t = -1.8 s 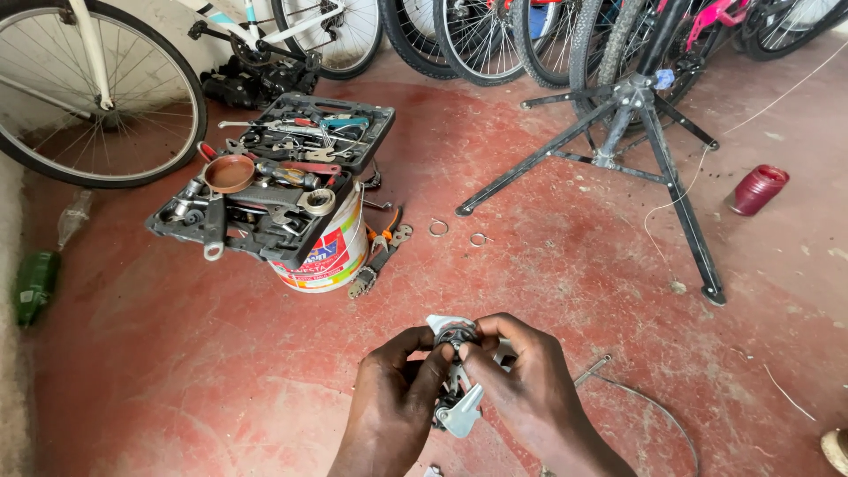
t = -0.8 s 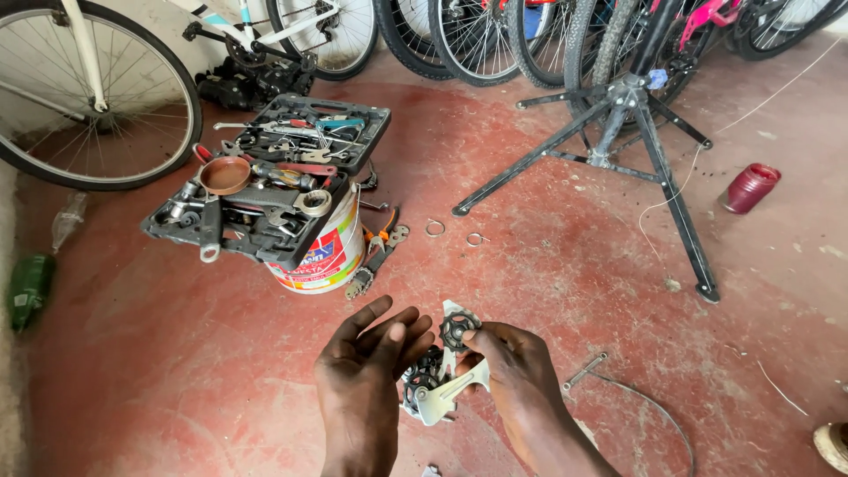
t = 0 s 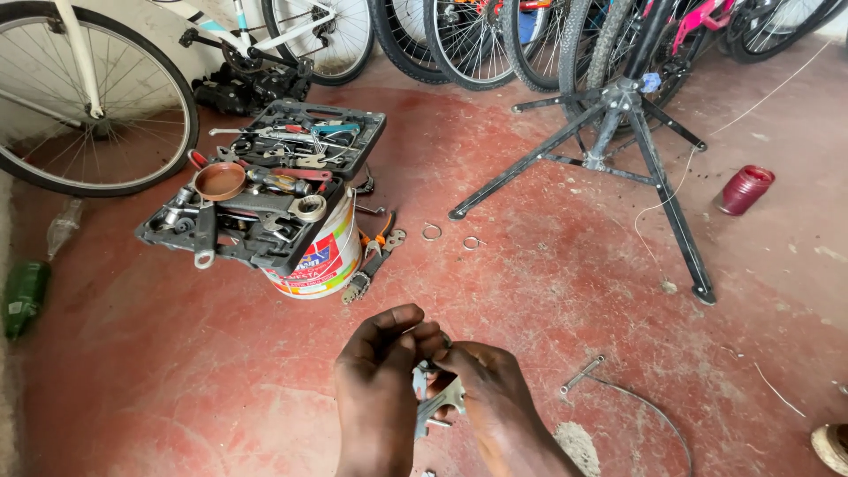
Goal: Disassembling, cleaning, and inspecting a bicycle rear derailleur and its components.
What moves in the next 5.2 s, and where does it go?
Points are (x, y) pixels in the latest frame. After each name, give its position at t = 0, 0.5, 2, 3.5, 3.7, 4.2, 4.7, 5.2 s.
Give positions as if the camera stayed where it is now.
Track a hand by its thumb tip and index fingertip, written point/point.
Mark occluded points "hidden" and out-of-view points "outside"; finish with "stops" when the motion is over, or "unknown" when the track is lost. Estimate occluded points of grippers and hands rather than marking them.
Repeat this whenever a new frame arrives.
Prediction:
silver and black rear derailleur: (432, 387) (434, 386) (428, 390) (417, 408) (418, 411) (429, 425) (444, 418) (452, 419)
left hand: (411, 348)/(416, 317) (420, 356)/(423, 331) (411, 367)/(413, 351) (407, 363)/(418, 371) (408, 367)/(421, 377) (425, 381)/(438, 394) (417, 360)/(435, 382) (428, 366)/(447, 390)
right hand: (444, 354)/(431, 371) (442, 353)/(426, 364) (428, 362)/(413, 363) (453, 363)/(450, 368) (453, 363)/(450, 356) (452, 362)/(451, 356) (454, 357)/(448, 358) (457, 355)/(455, 353)

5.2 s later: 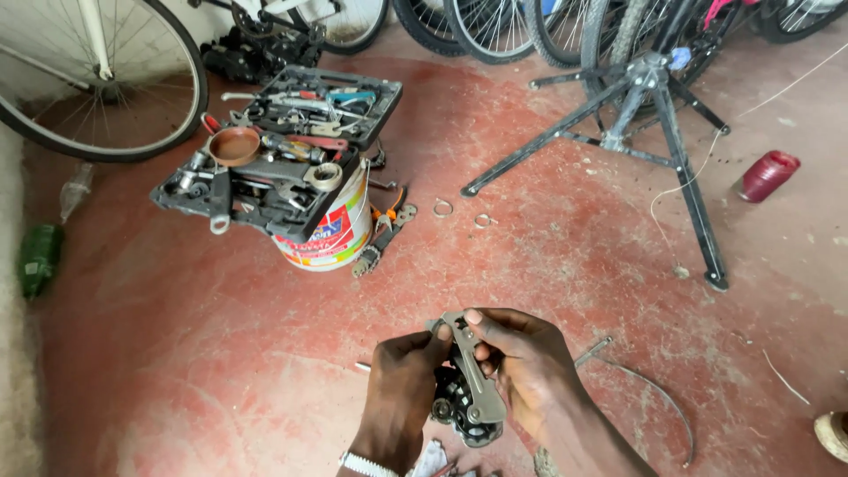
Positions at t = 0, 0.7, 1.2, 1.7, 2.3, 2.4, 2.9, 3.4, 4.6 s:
silver and black rear derailleur: (466, 384) (469, 379) (469, 367) (460, 362) (449, 363) (448, 361) (449, 354) stops
left hand: (444, 332)/(462, 356) (446, 317)/(470, 340) (462, 333)/(478, 333) (447, 333)/(462, 322) (433, 332)/(450, 328) (431, 330)/(450, 322) (431, 324)/(449, 317) (429, 325)/(449, 316) (414, 320)/(432, 315)
right hand: (474, 323)/(470, 321) (468, 312)/(462, 312) (473, 305)/(470, 297) (474, 302)/(468, 296) (456, 340)/(455, 301) (455, 338)/(455, 298) (461, 320)/(454, 306) (459, 328)/(456, 303) (464, 336)/(432, 336)

